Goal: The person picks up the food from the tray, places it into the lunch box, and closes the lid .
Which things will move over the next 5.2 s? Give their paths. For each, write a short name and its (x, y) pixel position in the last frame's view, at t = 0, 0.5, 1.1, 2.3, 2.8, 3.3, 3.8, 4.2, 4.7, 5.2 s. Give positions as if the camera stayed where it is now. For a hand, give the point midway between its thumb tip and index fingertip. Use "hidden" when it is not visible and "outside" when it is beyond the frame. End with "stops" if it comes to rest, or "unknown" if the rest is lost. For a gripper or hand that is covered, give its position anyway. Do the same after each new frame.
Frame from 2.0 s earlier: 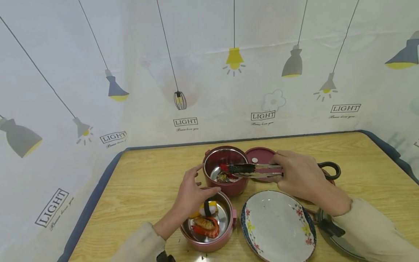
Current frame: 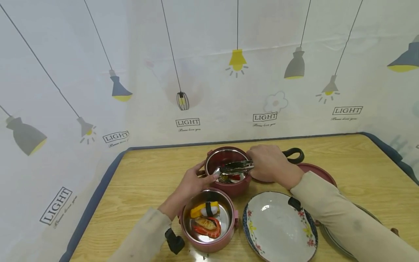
metal tongs with black handle: (247, 166) (247, 166) (255, 166) (278, 198) (287, 212) (290, 222) (290, 227) (291, 230) (292, 231) (302, 234)
left hand: (212, 165) (212, 166) (212, 166) (232, 196) (246, 215) (253, 224) (253, 227) (252, 229) (251, 230) (263, 224)
right hand: (250, 164) (252, 164) (253, 166) (271, 199) (280, 210) (284, 221) (284, 227) (285, 229) (285, 227) (299, 214)

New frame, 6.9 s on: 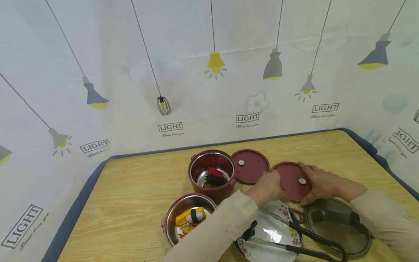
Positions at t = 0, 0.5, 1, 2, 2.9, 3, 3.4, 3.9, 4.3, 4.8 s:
larger maroon round lid: (292, 181) (292, 179) (295, 173) (269, 181) (225, 210) (221, 214) (203, 222) (191, 223) stops
right hand: (295, 180) (296, 177) (298, 171) (273, 180) (234, 208) (229, 210) (211, 217) (201, 217) (199, 217) (197, 218)

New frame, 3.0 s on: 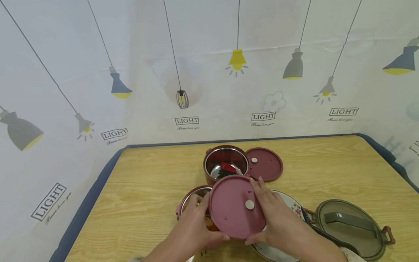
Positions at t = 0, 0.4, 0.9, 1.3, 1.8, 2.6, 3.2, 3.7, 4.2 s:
larger maroon round lid: (238, 207) (217, 213) (206, 212) (204, 209) (202, 209) (202, 208) (203, 213) stops
left hand: (224, 208) (208, 215) (197, 218) (194, 218) (194, 204) (199, 207) (199, 206) (194, 211) (192, 214)
right hand: (245, 204) (227, 209) (216, 209) (214, 209) (212, 209) (213, 211) (205, 210) (212, 208) (220, 207)

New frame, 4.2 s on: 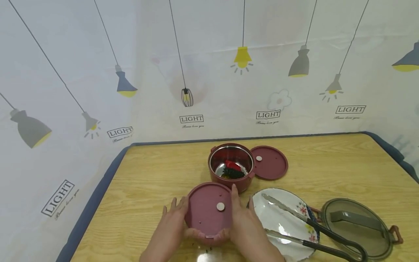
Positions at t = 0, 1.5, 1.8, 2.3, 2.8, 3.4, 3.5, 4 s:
larger maroon round lid: (210, 210) (219, 204) stops
left hand: (197, 212) (201, 229) (201, 229) (212, 231) (230, 218) (246, 195) (248, 191) (258, 176)
right hand: (225, 205) (221, 228) (223, 228) (229, 229) (248, 220) (268, 197) (270, 193) (276, 178)

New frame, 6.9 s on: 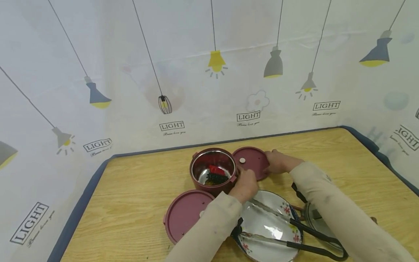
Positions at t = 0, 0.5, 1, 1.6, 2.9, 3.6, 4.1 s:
smaller maroon round lid: (251, 163) (252, 164) (255, 164) (260, 158) (243, 153) (221, 158) (214, 162)
right hand: (262, 161) (267, 161) (270, 156) (274, 150) (257, 142) (237, 148) (229, 151)

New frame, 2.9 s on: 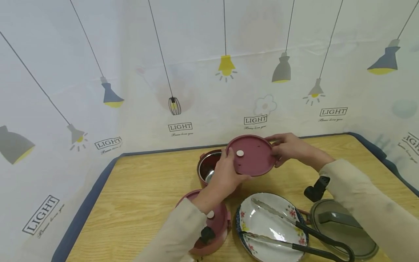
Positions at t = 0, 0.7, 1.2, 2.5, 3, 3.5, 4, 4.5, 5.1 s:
smaller maroon round lid: (251, 155) (229, 159) (221, 162) (221, 167) stops
left hand: (240, 158) (221, 161) (215, 164) (214, 169) (215, 164) (216, 164) (217, 165) (213, 166) (208, 168)
right hand: (264, 145) (244, 150) (237, 153) (235, 157) (220, 164) (217, 165) (219, 164) (226, 163) (229, 164)

